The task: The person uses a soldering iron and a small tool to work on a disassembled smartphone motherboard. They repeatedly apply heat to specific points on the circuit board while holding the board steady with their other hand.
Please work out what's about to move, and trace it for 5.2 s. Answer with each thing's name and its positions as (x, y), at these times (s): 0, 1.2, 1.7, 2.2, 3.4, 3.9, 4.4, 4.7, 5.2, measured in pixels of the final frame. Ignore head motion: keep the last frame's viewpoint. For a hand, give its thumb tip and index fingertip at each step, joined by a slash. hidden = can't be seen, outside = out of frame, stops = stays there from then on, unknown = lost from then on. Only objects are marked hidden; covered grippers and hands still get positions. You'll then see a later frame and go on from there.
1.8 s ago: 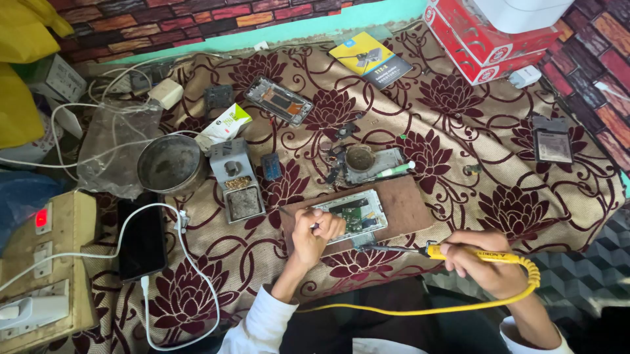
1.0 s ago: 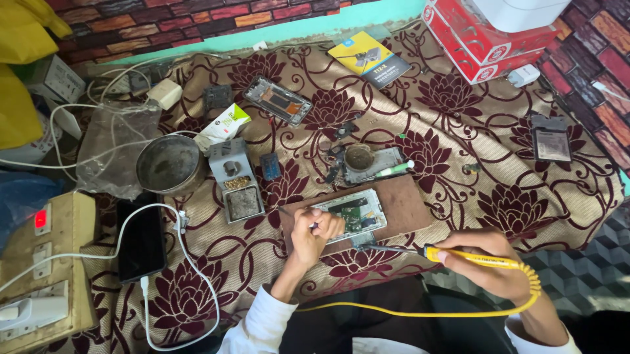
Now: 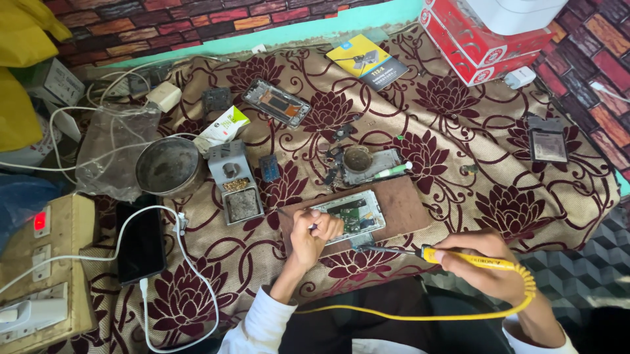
yellow soldering iron: (435, 256) (434, 264) (431, 267) (429, 277) (430, 271) (431, 265) (431, 266) (429, 269) (425, 283)
right hand: (441, 260)/(435, 255) (443, 269)/(432, 256) (438, 274)/(428, 259) (433, 286)/(430, 269) (432, 277)/(431, 271) (435, 269)/(428, 262) (434, 270)/(430, 266) (434, 272)/(430, 268) (430, 288)/(427, 278)

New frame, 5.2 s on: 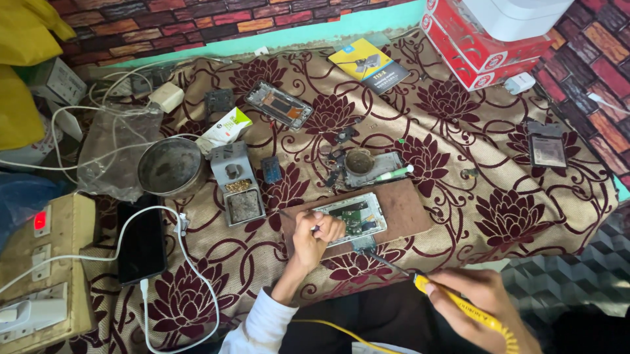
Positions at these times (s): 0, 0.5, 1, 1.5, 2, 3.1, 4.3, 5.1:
yellow soldering iron: (426, 286) (415, 302) (412, 311) (410, 314) (410, 316) (415, 309) (447, 248) (442, 244)
right hand: (431, 290)/(428, 281) (419, 308)/(423, 296) (419, 315)/(421, 302) (417, 319)/(417, 303) (417, 320)/(418, 305) (422, 314)/(422, 303) (458, 247)/(448, 251) (453, 243)/(443, 245)

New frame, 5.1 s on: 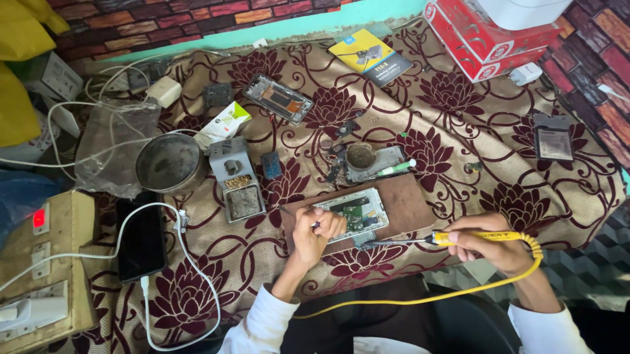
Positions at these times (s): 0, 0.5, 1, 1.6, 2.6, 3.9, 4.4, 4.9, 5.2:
right hand: (457, 238)/(447, 240) (461, 250)/(448, 234) (457, 257)/(440, 240) (451, 256)/(436, 238) (448, 257)/(434, 241) (460, 256)/(446, 240) (459, 255)/(446, 238) (468, 252)/(456, 241) (469, 252)/(457, 242)

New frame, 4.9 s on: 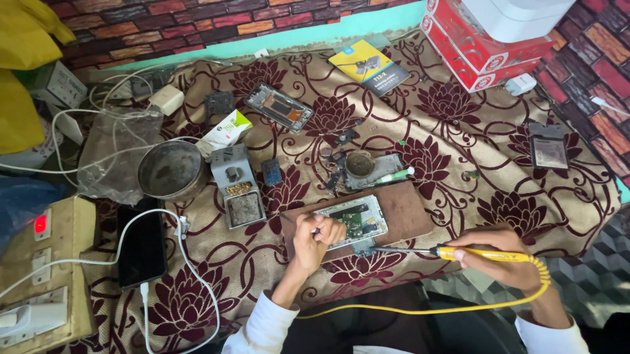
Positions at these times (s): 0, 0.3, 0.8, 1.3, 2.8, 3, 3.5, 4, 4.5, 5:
yellow soldering iron: (450, 254) (451, 252) (442, 256) (440, 252) (438, 258) (441, 264) (435, 271) (434, 276) (426, 282) (426, 282)
right hand: (465, 258)/(452, 248) (466, 257)/(453, 249) (451, 259)/(443, 257) (450, 254)/(442, 256) (446, 258)/(437, 256) (447, 267)/(439, 261) (438, 275)/(434, 266) (437, 283)/(434, 269) (428, 285)/(432, 284) (431, 282)/(435, 285)

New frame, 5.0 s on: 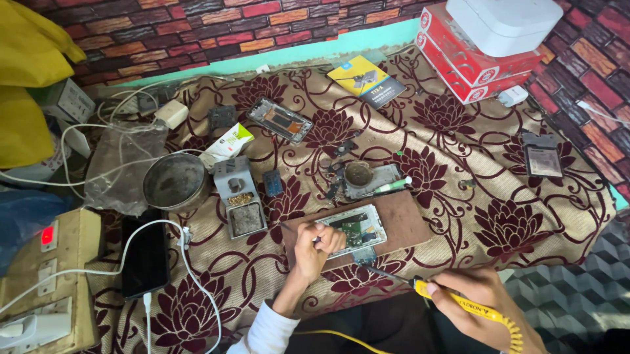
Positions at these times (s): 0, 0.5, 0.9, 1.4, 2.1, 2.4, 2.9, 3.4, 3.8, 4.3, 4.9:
yellow soldering iron: (426, 289) (426, 294) (429, 297) (431, 284) (421, 301) (420, 305) (422, 298) (423, 293) (423, 297) (424, 289) (423, 296)
right hand: (431, 289)/(436, 292) (432, 302)/(427, 292) (430, 311)/(424, 295) (435, 281)/(439, 287) (422, 308)/(423, 296) (422, 317)/(418, 300) (425, 307)/(425, 299) (425, 302)/(425, 294) (423, 310)/(421, 293) (428, 290)/(432, 289) (422, 310)/(421, 293)

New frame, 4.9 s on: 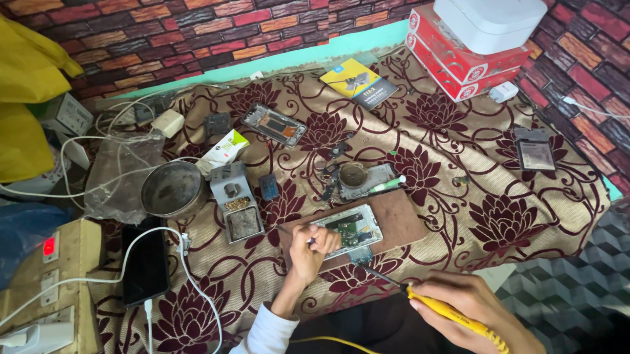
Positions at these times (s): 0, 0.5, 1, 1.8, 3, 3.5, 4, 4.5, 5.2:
yellow soldering iron: (416, 295) (417, 288) (415, 294) (422, 285) (412, 292) (407, 295) (405, 281) (405, 286) (409, 284)
right hand: (416, 309)/(414, 292) (421, 289)/(430, 293) (413, 305)/(413, 289) (427, 302)/(422, 282) (418, 304)/(415, 289) (414, 305)/(412, 294) (406, 289)/(409, 283) (419, 308)/(410, 296) (415, 292)/(423, 288)

